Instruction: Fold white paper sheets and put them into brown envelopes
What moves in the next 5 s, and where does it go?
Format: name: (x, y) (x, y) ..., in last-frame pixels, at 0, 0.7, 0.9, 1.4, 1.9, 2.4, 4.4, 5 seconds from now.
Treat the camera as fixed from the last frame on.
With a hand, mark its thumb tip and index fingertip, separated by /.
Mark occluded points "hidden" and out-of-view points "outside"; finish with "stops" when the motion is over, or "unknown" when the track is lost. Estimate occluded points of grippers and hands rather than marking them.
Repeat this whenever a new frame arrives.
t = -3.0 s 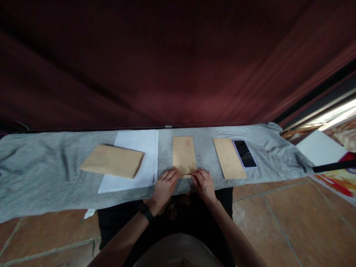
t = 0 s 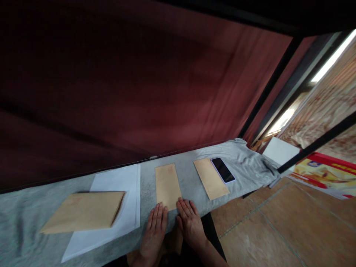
brown envelope: (168, 186) (166, 182) (166, 182) (166, 182) (166, 182) (166, 182) (165, 182) (159, 174)
left hand: (162, 225)/(167, 209) (163, 226)/(167, 209) (169, 206)/(173, 193) (174, 177)/(176, 167) (175, 207)/(178, 192) (172, 226)/(174, 206) (163, 216)/(170, 211) (165, 200)/(168, 196)
right hand: (179, 216)/(176, 204) (170, 222)/(166, 208) (171, 222)/(167, 209) (171, 219)/(167, 206) (178, 218)/(172, 206) (171, 217)/(169, 200) (181, 199)/(181, 196) (173, 189)/(171, 194)

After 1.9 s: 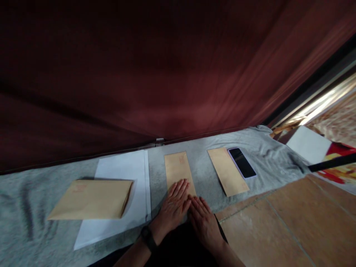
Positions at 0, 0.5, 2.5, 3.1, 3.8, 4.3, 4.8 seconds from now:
left hand: (188, 202)/(191, 186) (185, 220)/(187, 201) (176, 210)/(182, 204) (179, 197)/(182, 192) (180, 201)/(183, 209) (188, 176)/(189, 164) (190, 170)/(192, 159)
right hand: (192, 214)/(185, 202) (184, 213)/(182, 196) (195, 193)/(195, 189) (191, 190)/(187, 193) (193, 194)/(193, 198) (197, 196)/(196, 189) (198, 196)/(196, 189)

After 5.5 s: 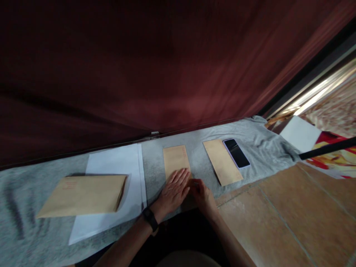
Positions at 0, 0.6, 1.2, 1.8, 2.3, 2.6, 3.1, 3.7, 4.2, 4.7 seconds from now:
left hand: (187, 188)/(191, 174) (186, 209)/(190, 191) (178, 220)/(178, 198) (181, 196)/(183, 180) (187, 160)/(186, 149) (186, 166)/(188, 154) (187, 195)/(190, 179) (188, 209)/(194, 192) (191, 211)/(193, 193) (192, 211)/(193, 193)
right hand: (193, 187)/(191, 182) (187, 200)/(183, 187) (194, 204)/(191, 189) (189, 208)/(184, 194) (190, 205)/(183, 193) (190, 205)/(184, 192) (195, 198)/(188, 189) (182, 159)/(182, 151) (184, 171)/(182, 160) (185, 165)/(182, 156)

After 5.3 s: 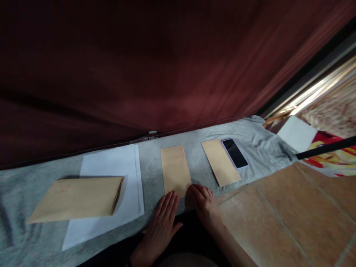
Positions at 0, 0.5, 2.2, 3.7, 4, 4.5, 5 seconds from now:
brown envelope: (176, 171) (175, 170) (180, 171) (220, 162) (220, 161) (222, 163) (222, 163)
left hand: (178, 218)/(180, 198) (176, 216)/(177, 199) (181, 195)/(176, 189) (221, 185)/(217, 180) (221, 185)/(218, 180) (190, 196)/(192, 190) (114, 207)/(98, 200)
right hand: (195, 197)/(190, 187) (191, 190)/(191, 187) (194, 188)/(194, 194) (235, 178)/(232, 186) (235, 178)/(234, 186) (221, 185)/(219, 195) (144, 189)/(141, 191)

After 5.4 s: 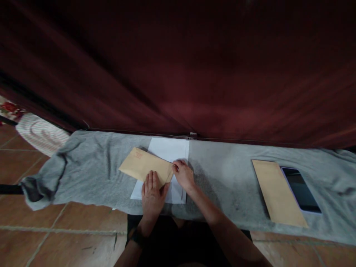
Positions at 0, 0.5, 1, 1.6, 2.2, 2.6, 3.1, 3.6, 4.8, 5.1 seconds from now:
white paper sheet: (167, 154) (167, 154) (167, 154) (167, 157) (167, 158) (167, 157) (207, 172) (222, 178) stops
left hand: (167, 184)/(155, 172) (167, 183)/(153, 172) (165, 184)/(155, 173) (158, 182)/(153, 173) (178, 196)/(167, 177) (175, 196)/(165, 178) (171, 193)/(164, 178) (218, 190)/(220, 176) (210, 159)/(207, 148) (218, 177)/(218, 162)
right hand: (175, 167)/(172, 165) (173, 167)/(170, 164) (175, 171)/(168, 163) (182, 174)/(181, 169) (184, 175)/(181, 172) (180, 174)/(178, 176) (228, 180)/(227, 182) (245, 188)/(241, 184) (227, 157)/(233, 150) (228, 163)/(232, 154)

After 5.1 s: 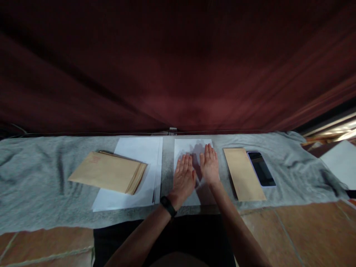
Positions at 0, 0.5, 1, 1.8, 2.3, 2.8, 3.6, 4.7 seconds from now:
left hand: (192, 171)/(190, 157) (191, 185)/(189, 170) (187, 192)/(182, 174) (200, 205)/(198, 184) (189, 205)/(187, 185) (194, 162)/(193, 151) (187, 157)/(182, 144) (183, 202)/(179, 184)
right hand: (200, 156)/(204, 146) (198, 182)/(202, 167) (204, 186)/(209, 171) (201, 190)/(201, 176) (205, 191)/(211, 177) (200, 161)/(199, 152) (199, 147)/(203, 139) (208, 196)/(214, 181)

